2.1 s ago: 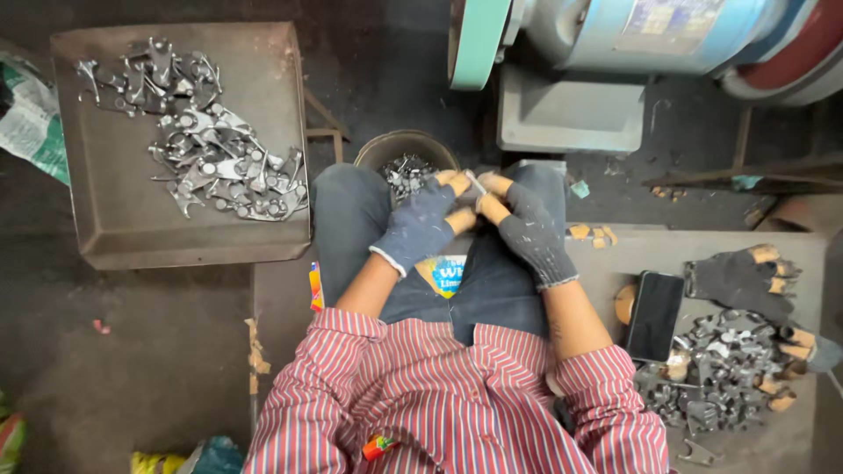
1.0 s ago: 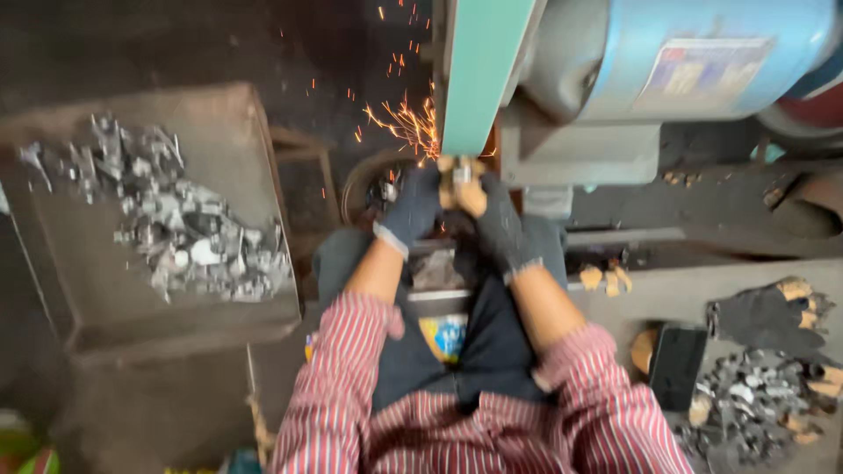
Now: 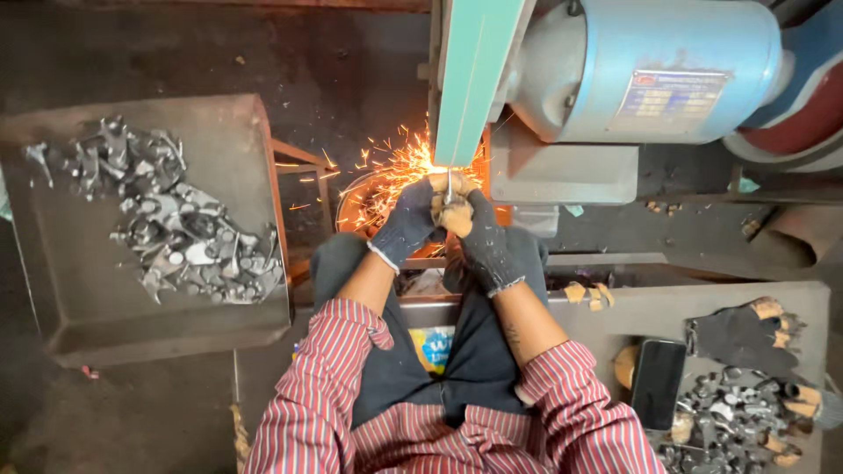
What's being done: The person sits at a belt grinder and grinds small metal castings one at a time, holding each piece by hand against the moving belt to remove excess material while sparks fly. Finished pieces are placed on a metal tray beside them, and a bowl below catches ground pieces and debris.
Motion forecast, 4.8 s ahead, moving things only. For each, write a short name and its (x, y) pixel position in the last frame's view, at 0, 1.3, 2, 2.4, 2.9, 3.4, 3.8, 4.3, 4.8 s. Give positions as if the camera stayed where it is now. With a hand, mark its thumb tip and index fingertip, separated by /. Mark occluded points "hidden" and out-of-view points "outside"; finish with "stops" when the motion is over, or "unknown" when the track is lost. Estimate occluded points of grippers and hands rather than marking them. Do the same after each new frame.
small forked metal casting: (449, 192) (484, 170) hidden hidden hidden hidden hidden hidden hidden
small forked metal casting: hidden hidden hidden (334, 244) (447, 172) (481, 170) (477, 170) (476, 201) (465, 168)
left hand: (454, 186)/(467, 177) (468, 182)/(466, 186) (288, 216)/(282, 220) (324, 259)/(308, 232) (457, 179)/(448, 181) (476, 173)/(480, 170) (469, 171)/(467, 169) (466, 220)/(466, 205) (463, 185)/(462, 178)
right hand: (436, 203)/(431, 190) (482, 186)/(475, 187) (484, 200)/(488, 185) (398, 271)/(396, 241) (462, 166)/(441, 170) (491, 175)/(482, 180) (484, 166)/(475, 182) (473, 211)/(490, 185) (465, 177)/(469, 183)

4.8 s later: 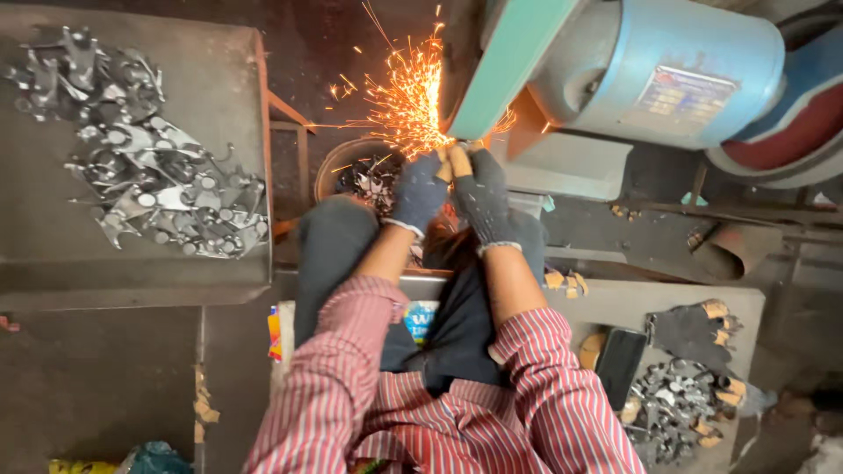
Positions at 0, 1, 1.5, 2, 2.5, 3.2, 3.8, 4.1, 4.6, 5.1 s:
small forked metal casting: (454, 145) (450, 143) (470, 146) (485, 149) (458, 191) (451, 160) (455, 229) (451, 160) (449, 161) (460, 173)
left hand: (452, 161)/(450, 154) (447, 149)/(454, 143) (467, 148)/(464, 147) (485, 150)/(481, 156) (451, 222)/(456, 169) (451, 175)/(457, 166) (469, 259)/(471, 206) (458, 175)/(465, 165) (442, 183)/(452, 177) (460, 189)/(465, 162)
right hand: (455, 154)/(456, 161) (455, 150)/(450, 149) (481, 148)/(470, 145) (500, 156)/(486, 152) (456, 214)/(467, 191) (447, 165)/(438, 162) (468, 227)/(450, 206) (450, 190)/(443, 164) (437, 175)/(434, 165) (461, 173)/(451, 173)

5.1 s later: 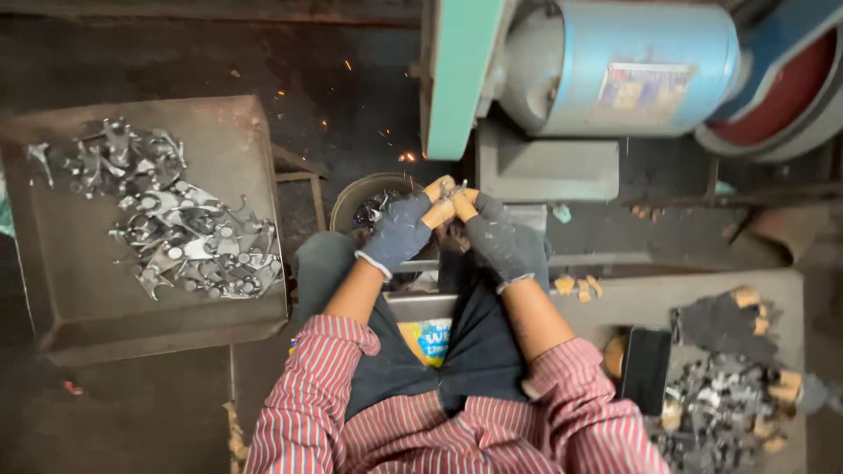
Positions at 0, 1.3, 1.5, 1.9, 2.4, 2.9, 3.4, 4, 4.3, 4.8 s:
small forked metal casting: hidden hidden hidden hidden (430, 220) (421, 177) (441, 165) (458, 188) (432, 166) (441, 169)
left hand: (451, 205)/(454, 180) (259, 200)/(243, 190) (267, 192)/(227, 170) (274, 181)/(260, 178) (420, 239)/(421, 229) (424, 186)/(432, 185) (436, 167)/(437, 165) (454, 211)/(453, 198) (428, 184)/(428, 176) (442, 177)/(435, 171)
right hand: (454, 192)/(446, 192) (399, 251)/(400, 229) (381, 274)/(382, 246) (399, 283)/(399, 260) (440, 228)/(430, 218) (438, 180)/(428, 184) (454, 169)/(446, 181) (458, 197)/(470, 167) (434, 172)/(430, 171) (451, 165)/(433, 167)

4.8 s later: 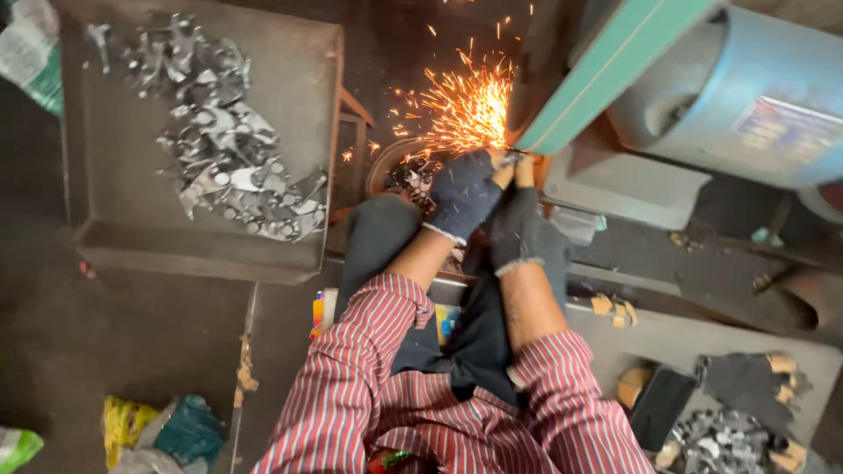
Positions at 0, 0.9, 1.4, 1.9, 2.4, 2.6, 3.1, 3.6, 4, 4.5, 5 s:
small forked metal casting: (511, 157) (517, 154) (536, 160) (512, 194) (513, 174) (509, 170) (522, 205) (516, 225) (521, 216) (505, 177) (510, 206)
left hand: (511, 166)/(504, 156) (507, 157)/(506, 153) (534, 163)/(528, 164) (507, 234)/(501, 191) (524, 179)/(534, 171) (510, 186)/(519, 175) (500, 236)/(518, 183) (512, 258)/(522, 202) (515, 256)/(526, 218) (503, 195)/(515, 179) (507, 241)/(526, 195)
right hand: (522, 154)/(502, 152) (526, 163)/(517, 162) (550, 164)/(536, 163) (511, 216)/(519, 206) (501, 191)/(503, 163) (507, 172)/(500, 167) (505, 242)/(535, 193) (527, 236)/(499, 223) (514, 243)/(528, 198) (498, 185)/(496, 172) (527, 210)/(507, 195)

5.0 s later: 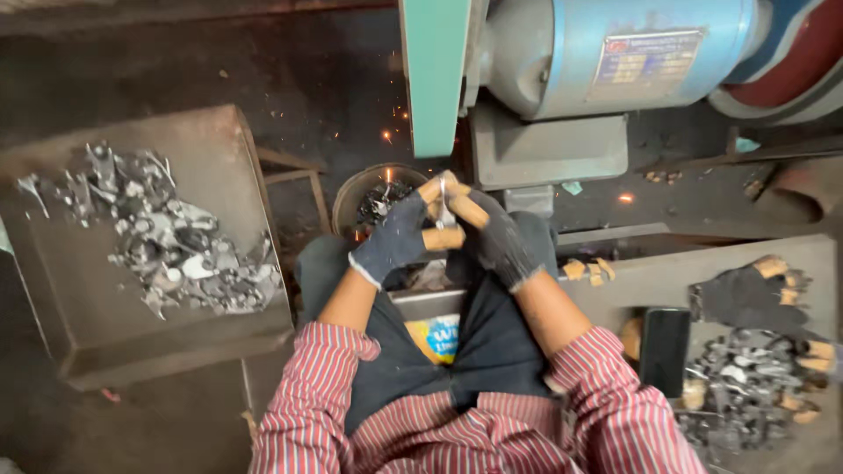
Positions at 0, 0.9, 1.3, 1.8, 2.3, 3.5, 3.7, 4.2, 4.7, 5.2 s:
small forked metal casting: (443, 207) (472, 155) hidden hidden hidden hidden hidden hidden hidden hidden
small forked metal casting: hidden hidden hidden (325, 201) (427, 216) (463, 157) (466, 164) (428, 158) (436, 165) (451, 156)
left hand: (452, 240)/(455, 191) (472, 175)/(482, 169) (365, 196)/(357, 181) (331, 225)/(307, 201) (424, 237)/(429, 225) (460, 163)/(461, 161) (466, 180)/(465, 164) (421, 175)/(418, 163) (439, 175)/(428, 173) (440, 175)/(456, 170)
right hand: (457, 205)/(437, 197) (484, 146)/(473, 147) (481, 170)/(483, 155) (386, 250)/(384, 220) (445, 224)/(424, 217) (472, 157)/(458, 163) (487, 168)/(487, 144) (426, 164)/(423, 166) (448, 153)/(428, 155) (432, 164)/(433, 167)

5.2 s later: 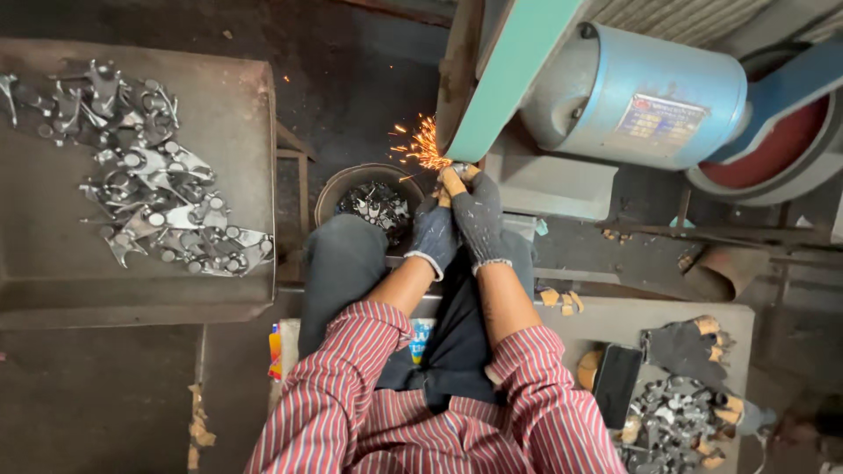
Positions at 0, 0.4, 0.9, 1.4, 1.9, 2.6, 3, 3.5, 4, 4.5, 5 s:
small forked metal casting: (461, 170) (449, 169) (465, 172) (473, 173) (459, 207) (446, 186) (447, 246) (459, 231) (463, 197) (445, 192) (454, 207)
left hand: (447, 185)/(461, 185) (438, 174)/(438, 171) (461, 173)/(461, 175) (476, 180)/(472, 181) (454, 235)/(460, 192) (456, 213)/(463, 187) (465, 273)/(449, 223) (463, 258)/(462, 205) (468, 224)/(478, 206) (447, 212)/(453, 192) (462, 234)/(468, 191)
right hand: (444, 172)/(442, 176) (453, 175)/(447, 176) (477, 172)/(466, 171) (498, 183)/(484, 184) (453, 239)/(458, 193) (445, 194)/(439, 185) (457, 250)/(426, 227) (461, 259)/(447, 236) (463, 217)/(456, 186) (453, 182)/(441, 187) (463, 213)/(445, 215)

